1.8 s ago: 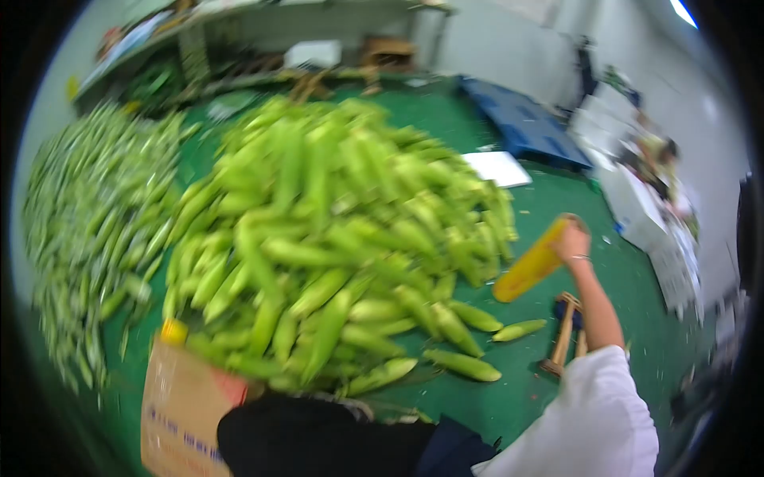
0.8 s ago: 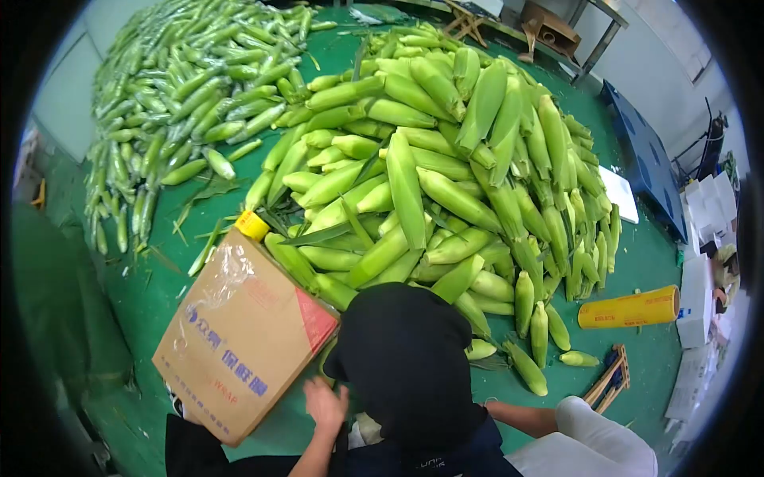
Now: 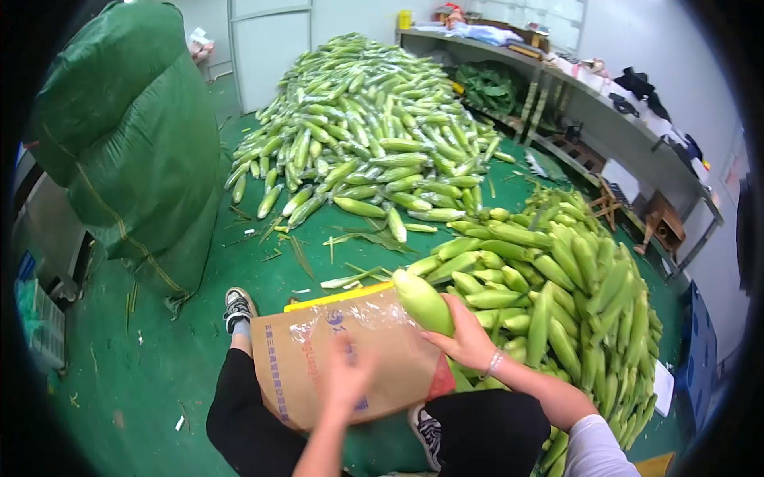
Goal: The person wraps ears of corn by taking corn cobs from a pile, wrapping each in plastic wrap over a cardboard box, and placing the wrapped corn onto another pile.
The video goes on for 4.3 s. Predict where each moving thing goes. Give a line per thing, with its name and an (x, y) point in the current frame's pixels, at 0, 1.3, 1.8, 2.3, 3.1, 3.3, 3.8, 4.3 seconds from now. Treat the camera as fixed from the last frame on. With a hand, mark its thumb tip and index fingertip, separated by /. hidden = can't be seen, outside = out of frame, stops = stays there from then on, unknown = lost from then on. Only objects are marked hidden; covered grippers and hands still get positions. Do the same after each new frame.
ear of corn: (424, 303) (370, 369) (382, 368) (404, 257) (420, 159) (409, 154) hidden hidden
ear of corn: (424, 265) (424, 265) (424, 265) (424, 265) (424, 265) (422, 266) (397, 215) (336, 339)
left hand: (373, 356)/(354, 340) (362, 394)/(355, 366) (376, 385)/(363, 366) unknown
right hand: (420, 333)/(430, 295) (381, 365)/(377, 346) (343, 356)/(332, 331) unknown

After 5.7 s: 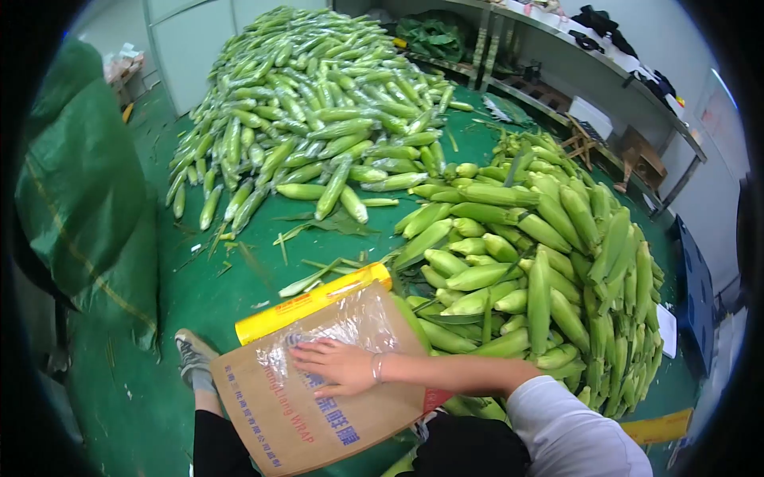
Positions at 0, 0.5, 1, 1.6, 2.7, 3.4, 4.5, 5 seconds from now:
ear of corn: (448, 264) (448, 264) (441, 261) (295, 351) (295, 357) (335, 458) hidden hidden
ear of corn: (480, 277) (480, 277) (480, 277) (480, 277) (480, 277) (480, 277) (462, 279) (281, 345)

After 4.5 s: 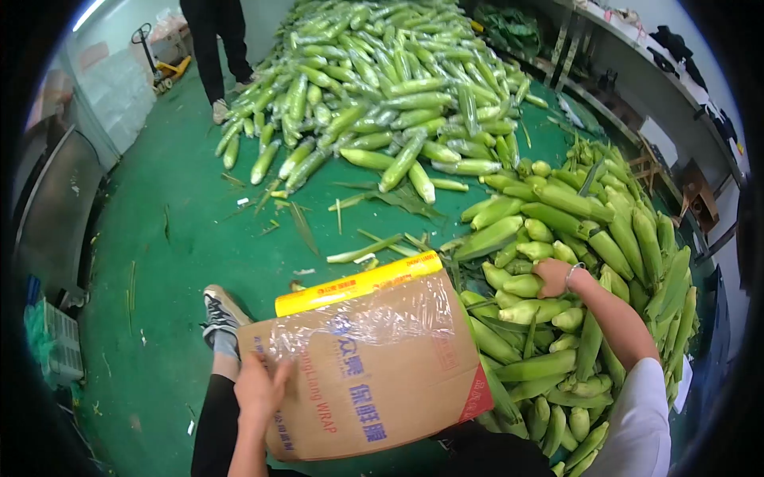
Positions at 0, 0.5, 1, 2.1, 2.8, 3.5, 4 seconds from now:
ear of corn: (526, 285) (331, 328) (356, 322) (367, 338) (392, 464) (483, 102) hidden
ear of corn: (534, 311) (534, 311) (534, 311) (534, 311) (534, 311) (534, 311) (419, 251)
left hand: (284, 364)/(260, 360) (255, 343)/(263, 350) (335, 355)/(321, 325) (344, 354)/(327, 323) outside (393, 238)/(394, 236) (288, 369)/(267, 366)
right hand: (535, 296)/(535, 273) (338, 342)/(324, 313) (452, 299)/(454, 290) (325, 323)/(333, 319) (371, 398)/(356, 366) (476, 169)/(483, 160) (430, 274)/(431, 237)

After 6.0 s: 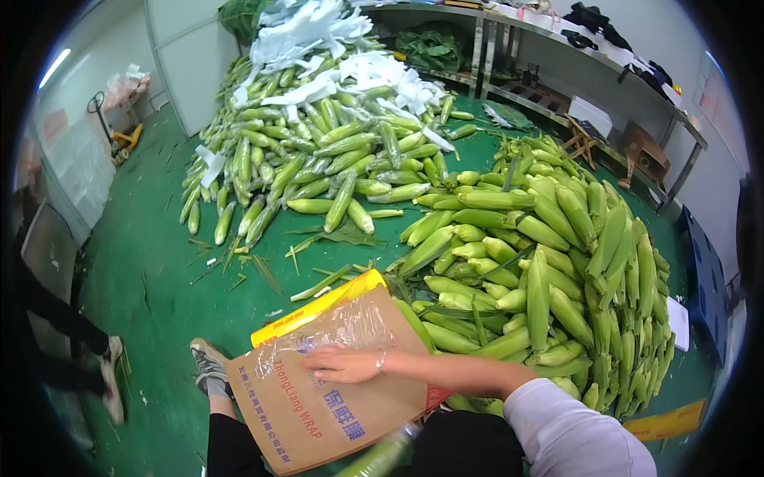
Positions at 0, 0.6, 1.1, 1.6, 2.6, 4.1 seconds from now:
ear of corn: (537, 303) (537, 303) (539, 287) (294, 317) (334, 377) hidden

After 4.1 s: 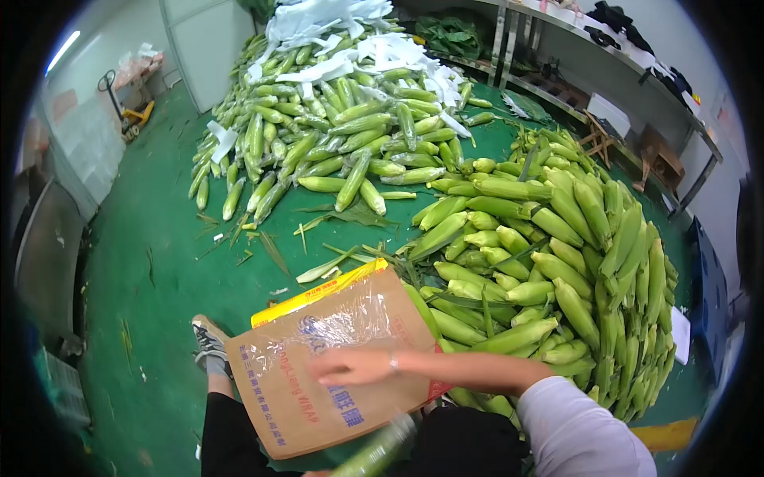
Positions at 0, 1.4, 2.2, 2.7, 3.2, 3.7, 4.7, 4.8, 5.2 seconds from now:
ear of corn: hidden (329, 264) (315, 322) (339, 390) (339, 375) (368, 432) (396, 89) hidden hidden
ear of corn: (421, 310) (421, 310) (421, 310) (421, 310) (421, 310) (421, 310) (421, 310) (421, 310) (419, 284)

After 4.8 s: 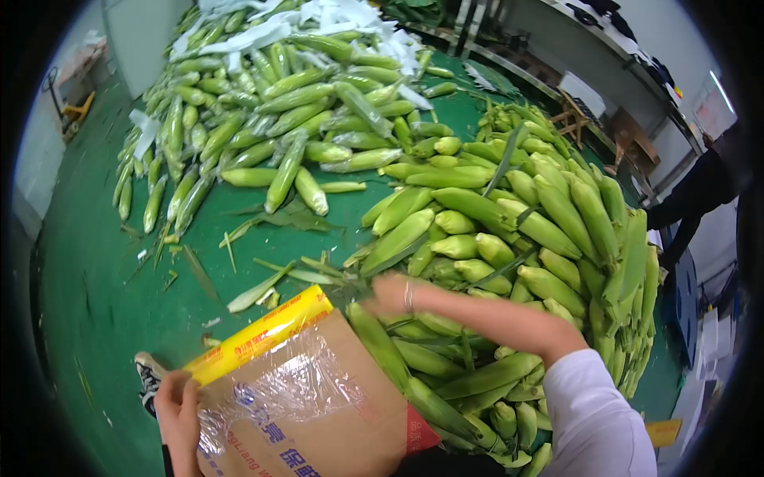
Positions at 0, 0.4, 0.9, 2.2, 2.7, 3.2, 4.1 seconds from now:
ear of corn: (377, 343) (377, 319) (225, 443) outside outside (350, 133) hidden
left hand: (191, 382)/(192, 378) (217, 452)/(193, 450) (160, 441)/(168, 446) outside outside (254, 324)/(251, 306) (209, 417)/(202, 422)
right hand: (363, 302)/(372, 275) (375, 321)/(386, 303) (261, 439)/(215, 430) (266, 453)/(233, 411) (344, 462)/(337, 461) (337, 174)/(355, 174) (237, 380)/(208, 348)

